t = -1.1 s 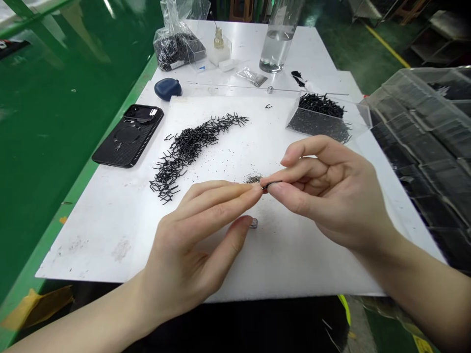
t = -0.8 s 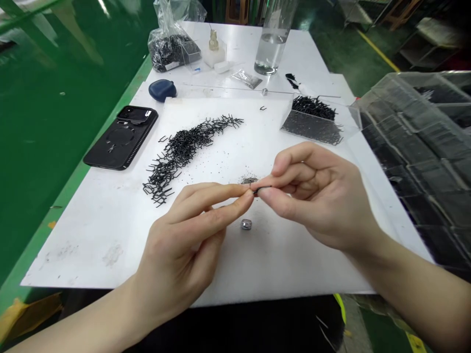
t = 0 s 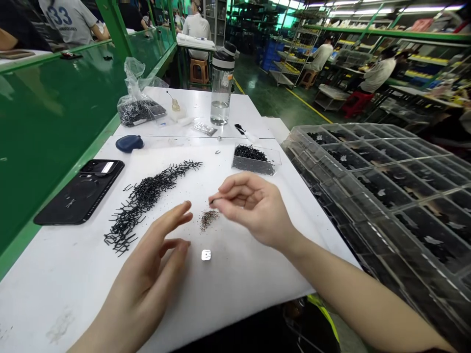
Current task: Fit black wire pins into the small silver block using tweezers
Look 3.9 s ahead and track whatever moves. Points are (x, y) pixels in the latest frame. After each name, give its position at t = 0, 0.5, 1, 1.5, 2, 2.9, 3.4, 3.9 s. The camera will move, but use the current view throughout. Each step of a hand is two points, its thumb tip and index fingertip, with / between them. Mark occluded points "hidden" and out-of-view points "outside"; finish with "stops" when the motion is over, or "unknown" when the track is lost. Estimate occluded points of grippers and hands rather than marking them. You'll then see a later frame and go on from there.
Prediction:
black tweezers: hidden (255, 216) (251, 218) (245, 195) (240, 200) (242, 201) (230, 216) (225, 227)
black U-shaped wire pin: (214, 201) (268, 152) hidden hidden hidden hidden hidden hidden
left hand: (183, 246)/(189, 206) (201, 259)/(201, 254) (207, 259)/(213, 250) (210, 260)/(213, 249) (208, 260)/(211, 252) (207, 258)/(213, 252) (209, 253)/(212, 250) (210, 253)/(212, 256)
right hand: (214, 208)/(224, 191) (270, 153)/(273, 152) (244, 217)/(238, 201) (232, 194)/(234, 194) (223, 216)/(222, 214) (225, 218)/(224, 216) (220, 240)/(218, 238) (221, 244)/(217, 243)

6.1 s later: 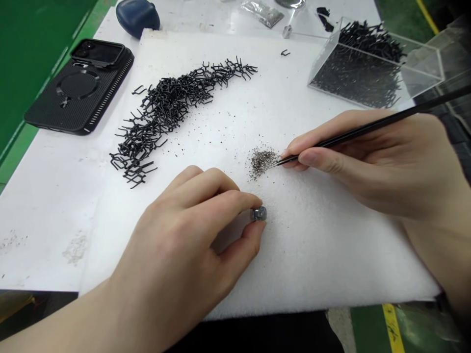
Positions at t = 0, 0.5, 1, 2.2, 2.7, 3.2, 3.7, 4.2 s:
black tweezers: (375, 126) (377, 131) (357, 162) (364, 142) (355, 140) (357, 159) (354, 165) hidden
left hand: (255, 214)/(265, 208) (257, 213)/(263, 212) (261, 215)/(262, 216) (256, 215)/(261, 216) (259, 213)/(262, 214) (259, 216)/(263, 218) (261, 213)/(262, 216) (259, 215)/(262, 213)
right hand: (291, 158)/(291, 156) (303, 169)/(303, 165) (290, 201)/(288, 197) (301, 175)/(297, 169) (294, 168)/(291, 166) (296, 198)/(295, 190) (293, 204)/(292, 198) (333, 136)/(340, 125)

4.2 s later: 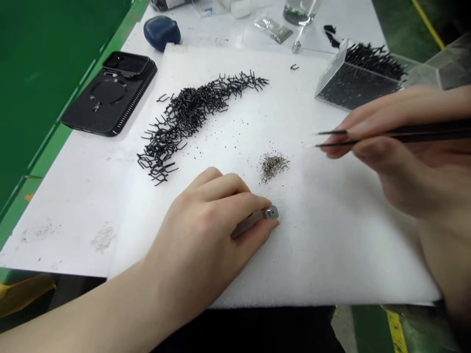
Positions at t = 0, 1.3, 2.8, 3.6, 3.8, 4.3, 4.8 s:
small silver block: (272, 213) (272, 215) (260, 197) (258, 178) (260, 181) (263, 185) (263, 185)
black tweezers: (405, 134) (360, 231) stops
black U-shaped wire pin: hidden hidden (310, 155) (298, 167) (294, 177) (287, 182) (288, 182)
left hand: (269, 213)/(272, 211) (268, 221)/(269, 214) (265, 211)/(271, 188) (265, 196)/(262, 164) (266, 200)/(264, 171) (263, 205)/(262, 169) (262, 205)/(262, 170)
right hand: (339, 144)/(345, 135) (169, 175)/(173, 184) unknown

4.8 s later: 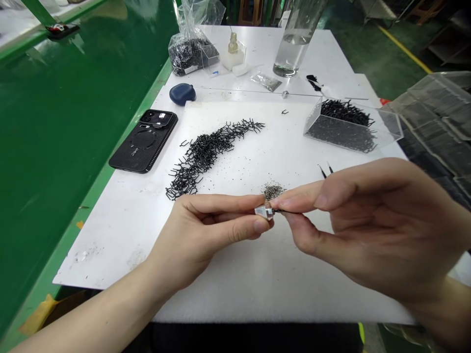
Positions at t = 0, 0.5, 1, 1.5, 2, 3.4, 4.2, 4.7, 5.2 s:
small silver block: (266, 212) (265, 213) (269, 224) (268, 226) (267, 223) (263, 229) (281, 237) stops
black U-shaped wire pin: (281, 211) (283, 213) (286, 225) (286, 228) (285, 225) (308, 192) (300, 198) (302, 199) (304, 193)
left hand: (266, 226)/(264, 201) (265, 228)/(264, 205) (273, 240)/(271, 214) (274, 244)/(271, 217) (273, 240)/(270, 215) (276, 239)/(289, 227) (280, 261)/(297, 208) (265, 247)/(298, 208) (336, 247)/(335, 190)
right hand: (289, 219)/(319, 209) (291, 221)/(320, 218) (290, 226)/(309, 228) (289, 227)/(310, 230) (286, 227)/(303, 224) (299, 198)/(338, 178) (291, 207)/(324, 188) (293, 209)/(327, 192) (294, 208)/(327, 187)

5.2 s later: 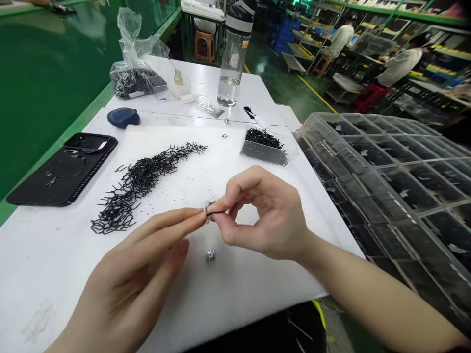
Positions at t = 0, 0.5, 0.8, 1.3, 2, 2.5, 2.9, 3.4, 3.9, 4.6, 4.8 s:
small silver block: (210, 255) (210, 255) (213, 252) (213, 251) (210, 251) (210, 245) (210, 245) (210, 245) (210, 246) (208, 245) (206, 248)
black tweezers: (271, 211) (271, 211) (271, 211) (270, 216) (260, 179) (253, 178) (253, 179) (254, 179) (253, 181) (242, 191) (236, 205)
black U-shaped wire pin: (216, 213) (283, 132) (282, 136) hidden hidden hidden hidden hidden hidden hidden hidden
left hand: (238, 255)/(237, 208) (202, 263)/(217, 243) (204, 255)/(215, 248) (210, 256)/(212, 247) (203, 255)/(213, 248) (202, 252)/(213, 243) (202, 251)/(213, 244) (202, 252)/(213, 243) (203, 251)/(213, 242) stops
right hand: (214, 226)/(226, 207) (284, 135)/(284, 130) (286, 136)/(282, 134) (256, 211)/(260, 197) (234, 183)/(227, 183) (236, 199)/(234, 197) (235, 200)/(233, 197) (234, 200)/(232, 197) (235, 201)/(232, 197) (232, 209)/(229, 211) (226, 234)/(220, 236)

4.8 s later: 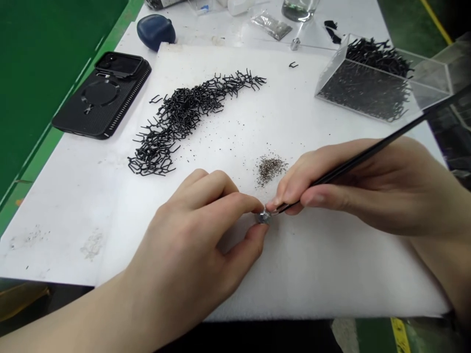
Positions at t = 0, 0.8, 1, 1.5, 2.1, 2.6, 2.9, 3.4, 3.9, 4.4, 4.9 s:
black tweezers: (368, 154) (353, 166) (353, 165) (353, 165) (350, 168) (349, 169) (350, 165) (403, 112) (400, 117) stops
left hand: (255, 218)/(266, 213) (253, 220)/(265, 214) (254, 218)/(266, 213) (253, 216)/(265, 213) (254, 216)/(265, 213) (254, 217)/(264, 216) (252, 217)/(264, 216) (254, 216)/(266, 213) (277, 224)/(278, 210) (252, 219)/(262, 218) (251, 218)/(263, 217)
right hand: (295, 203)/(289, 205) (292, 206)/(286, 207) (291, 206)/(285, 207) (291, 205)/(289, 208) (291, 206)/(285, 208) (292, 212)/(286, 210) (296, 195)/(292, 194) (311, 158)/(307, 152) (308, 160)/(302, 154) (313, 155)/(306, 153) (307, 160)/(303, 156)

